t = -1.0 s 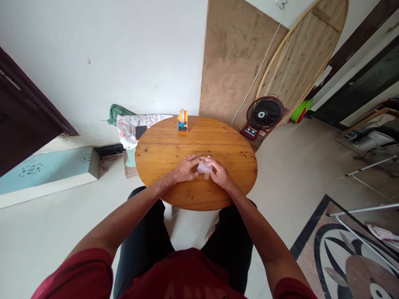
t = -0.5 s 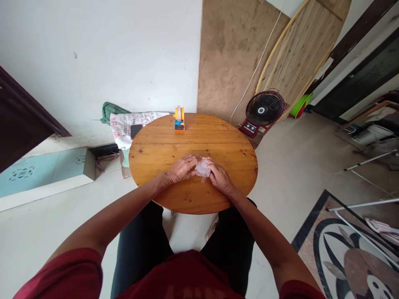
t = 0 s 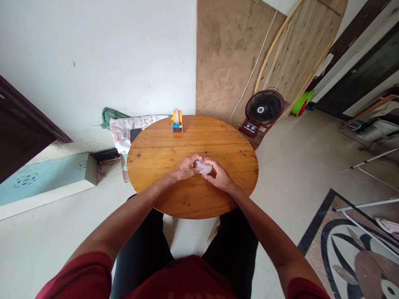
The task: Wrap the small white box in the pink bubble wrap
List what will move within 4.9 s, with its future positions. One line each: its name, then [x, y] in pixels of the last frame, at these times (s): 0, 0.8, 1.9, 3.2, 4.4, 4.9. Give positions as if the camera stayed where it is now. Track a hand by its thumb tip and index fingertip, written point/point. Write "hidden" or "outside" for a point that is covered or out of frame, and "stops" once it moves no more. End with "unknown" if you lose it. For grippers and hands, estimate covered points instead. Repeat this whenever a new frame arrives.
small white box with red logo: [204, 168] [199, 161] [198, 161] [196, 162] [200, 156] [201, 157]
pink bubble wrap sheet: [203, 168] [198, 157] [198, 157] [195, 159] [199, 156] [200, 158]
right hand: [207, 175]/[204, 161] [202, 156]/[204, 148] [206, 157]/[206, 146] [202, 155]/[198, 157] [201, 161]/[204, 148] [202, 163]/[204, 152]

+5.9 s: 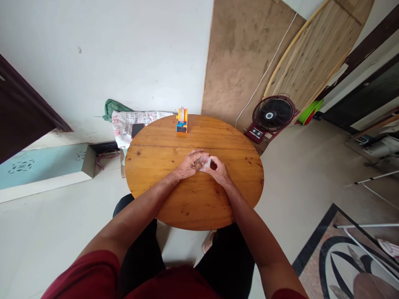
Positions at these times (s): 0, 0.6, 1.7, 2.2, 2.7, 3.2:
left hand: [207, 165]/[209, 157] [204, 166]/[208, 162] [204, 166]/[207, 158] [203, 167]/[205, 152] stops

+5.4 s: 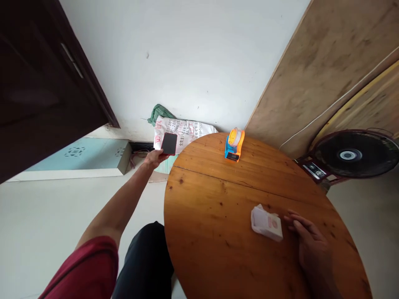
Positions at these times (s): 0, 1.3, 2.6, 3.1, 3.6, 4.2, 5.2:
smartphone in red case: [169, 144] [219, 199] [221, 203] [222, 206] [221, 205] [221, 204] [203, 181]
left hand: [163, 147]/[165, 148] [202, 190]/[228, 195] [201, 194]/[229, 203] [201, 194]/[225, 203] [200, 195]/[226, 201] [200, 195]/[227, 199] [179, 181]/[210, 179]
right hand: [294, 221]/[293, 219] [239, 241]/[252, 212] [234, 244]/[239, 207] [236, 250]/[241, 208] [233, 253]/[238, 207] [230, 252]/[236, 208] [226, 232]/[217, 214]

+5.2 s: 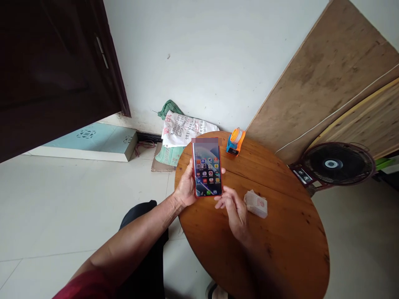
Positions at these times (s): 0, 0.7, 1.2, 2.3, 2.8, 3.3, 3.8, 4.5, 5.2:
small white box with red logo: [258, 205] [258, 205] [258, 205] [258, 205] [258, 205] [258, 205] [258, 205] [259, 204] [266, 207]
smartphone in red case: [208, 167] [221, 168] [208, 153] [183, 135] [180, 130] stops
left hand: [194, 159]/[217, 161] [208, 170]/[233, 180] [188, 155]/[216, 159] [179, 138]/[180, 140] unknown
right hand: [227, 197]/[220, 187] [228, 191]/[222, 192] [230, 193]/[213, 192] [213, 199]/[204, 198] [210, 200]/[204, 198] [207, 213]/[203, 211] [278, 191]/[272, 189] [266, 206]/[264, 204] [277, 196]/[271, 198]

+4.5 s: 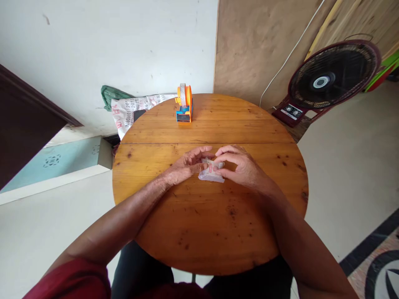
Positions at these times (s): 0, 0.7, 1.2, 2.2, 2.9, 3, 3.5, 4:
small white box with red logo: [211, 169] [215, 170] [215, 173] [218, 187] [218, 187] [218, 187] [215, 175] [216, 168]
pink bubble wrap sheet: [211, 170] [215, 170] [214, 173] [221, 175] [216, 172] [217, 168] [214, 160] [214, 152]
left hand: [210, 167]/[214, 150] [217, 175]/[221, 152] [217, 178]/[218, 149] [214, 169]/[220, 163] [211, 172]/[218, 158] [205, 162]/[211, 152] [213, 166]/[201, 165] [191, 146]/[186, 149]
right hand: [216, 168]/[214, 167] [224, 153]/[219, 157] [219, 167]/[219, 165] [246, 133]/[243, 137] [223, 160]/[225, 163] [231, 153]/[233, 159] [227, 148]/[223, 152] [239, 139]/[242, 144]

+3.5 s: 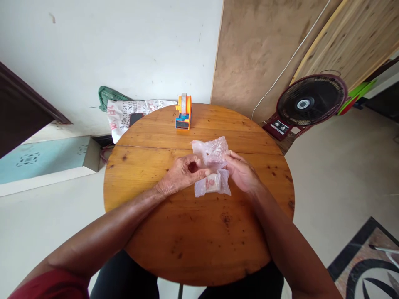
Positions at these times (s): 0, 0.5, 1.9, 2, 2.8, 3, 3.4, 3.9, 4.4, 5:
small white box with red logo: [213, 182] [212, 175] [213, 172] [213, 172] [213, 172] [213, 172] [213, 172] [239, 152] [254, 154] [254, 155]
pink bubble wrap sheet: [211, 167] [211, 160] [211, 164] [207, 169] [212, 173] [210, 172] [206, 172] [205, 165] [194, 166] [192, 163]
left hand: [210, 173]/[199, 171] [189, 153]/[184, 155] [197, 176]/[206, 173] [200, 180]/[203, 184] [209, 188]/[213, 153] [210, 192]/[208, 150] [209, 191]/[208, 150] [207, 189]/[210, 160] [203, 197]/[208, 167] [222, 175]/[223, 162]
right hand: [224, 156]/[220, 160] [235, 149]/[237, 153] [231, 159]/[231, 170] [228, 162]/[231, 174] [233, 165]/[229, 160] [229, 166]/[222, 162] [215, 179]/[213, 166] [238, 157]/[241, 148] [254, 151]/[257, 143] [163, 177]/[164, 174]

